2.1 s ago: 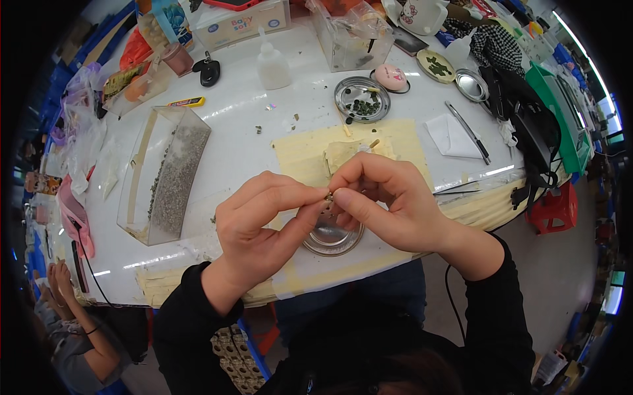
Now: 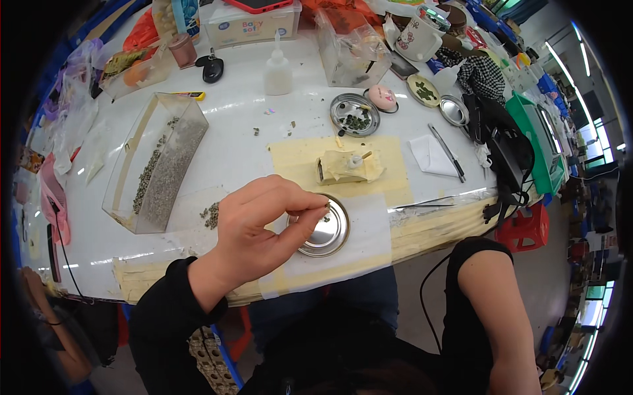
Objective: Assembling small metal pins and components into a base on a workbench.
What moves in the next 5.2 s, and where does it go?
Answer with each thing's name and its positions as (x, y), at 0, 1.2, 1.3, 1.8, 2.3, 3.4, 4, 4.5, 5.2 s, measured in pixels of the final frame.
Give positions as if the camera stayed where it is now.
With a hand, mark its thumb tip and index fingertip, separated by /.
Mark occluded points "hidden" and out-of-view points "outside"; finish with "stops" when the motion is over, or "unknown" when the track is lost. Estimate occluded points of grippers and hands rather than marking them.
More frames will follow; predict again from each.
small brass metal component: (327, 205) (332, 198) (333, 199) (337, 202) hidden (337, 203) (338, 212) (341, 219) (339, 209)
glue needle with yellow handle: (366, 156) (388, 173) (390, 195) (374, 202) (373, 202) (371, 159) stops
right hand: outside (390, 172)/(398, 166) (386, 191)/(389, 178) (374, 202)/(377, 192) (368, 203)/(374, 194) (348, 205)/(352, 193) (343, 219)/(342, 211) (346, 222)/(343, 216) (348, 211)/(343, 207)

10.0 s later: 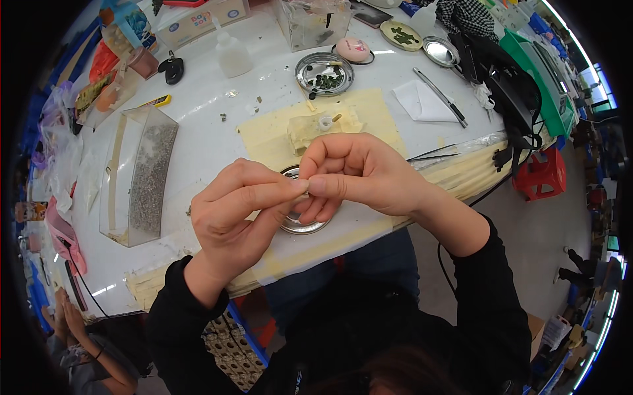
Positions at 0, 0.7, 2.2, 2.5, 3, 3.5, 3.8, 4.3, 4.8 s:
small brass metal component: (307, 190) (295, 180) (304, 189) (301, 178) (296, 180) (304, 183) (296, 181) (297, 180) (304, 188)
left hand: (291, 196)/(300, 182) (285, 188)/(289, 176) (293, 198)/(297, 183) (292, 187)/(290, 172) (286, 187)/(287, 179) (292, 191)/(294, 180) (288, 188)/(287, 181) (284, 190)/(287, 179) (292, 192)/(293, 184)

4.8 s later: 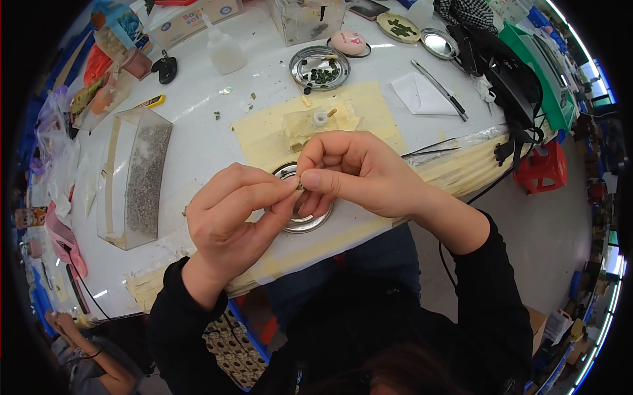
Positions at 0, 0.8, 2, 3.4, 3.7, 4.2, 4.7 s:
small brass metal component: (300, 186) (297, 183) (296, 179) (296, 179) (297, 178) (285, 186) hidden
right hand: (305, 178)/(303, 186) (304, 181)/(303, 177) (305, 183)/(306, 180) (305, 175)/(305, 183) (307, 170)/(302, 180) (314, 154)/(307, 161) (317, 159)/(311, 162)

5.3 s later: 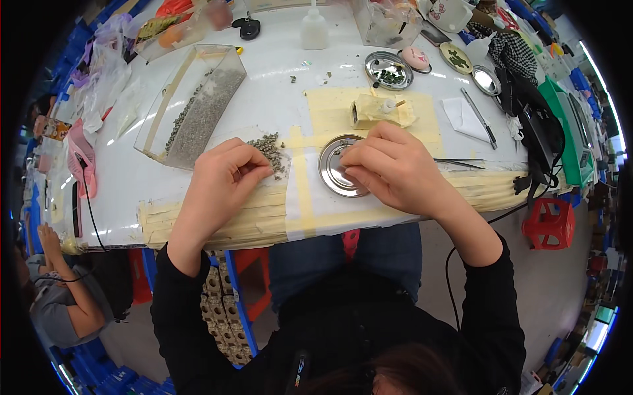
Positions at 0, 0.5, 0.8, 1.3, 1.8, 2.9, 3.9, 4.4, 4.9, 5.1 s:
small brass metal component: hidden (332, 95) (338, 109) (339, 122) (343, 123) (341, 124) (344, 124) (350, 138) stops
glue needle with yellow handle: (400, 104) (400, 104) (400, 104) (400, 104) (400, 104) (400, 104) (400, 104) (400, 104) (400, 100) (414, 98)
left hand: (263, 171)/(262, 164) (315, 84)/(326, 92) (315, 100)/(338, 101) (327, 131)/(328, 117) (327, 136)/(333, 119) (329, 128)/(332, 114) (330, 132)/(333, 119) (338, 144)/(341, 134) unknown
right hand: (353, 174)/(353, 166) (347, 103)/(353, 89) (355, 114)/(360, 104) (351, 129)/(351, 116) (351, 126)/(350, 120) (349, 125)/(347, 126) (352, 118)/(345, 127) (415, 94)/(412, 89) (404, 111)/(409, 101) (418, 109)/(427, 100)

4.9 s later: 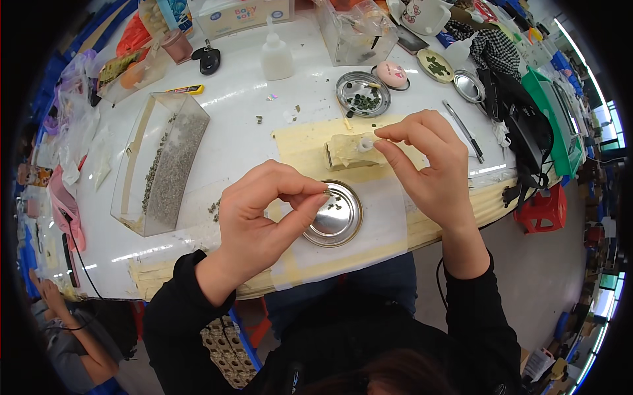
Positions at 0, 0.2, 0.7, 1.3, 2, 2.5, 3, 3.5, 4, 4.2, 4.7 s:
small brass metal component: (327, 192) (327, 192) (334, 200) (334, 200) (336, 200) (325, 188) (334, 201) stops
glue needle with yellow handle: (377, 138) (392, 143) (374, 199) (369, 202) (404, 175) (371, 138) (377, 147) stops
right hand: (383, 147)/(388, 135) (398, 148)/(408, 139) (362, 200)/(367, 186) (356, 203)/(364, 190) (392, 171)/(397, 163) (377, 140)/(381, 132) (342, 204)/(335, 196) (339, 199)/(344, 195) (340, 199)/(329, 199) (341, 202)/(333, 200) (337, 203)/(339, 196)

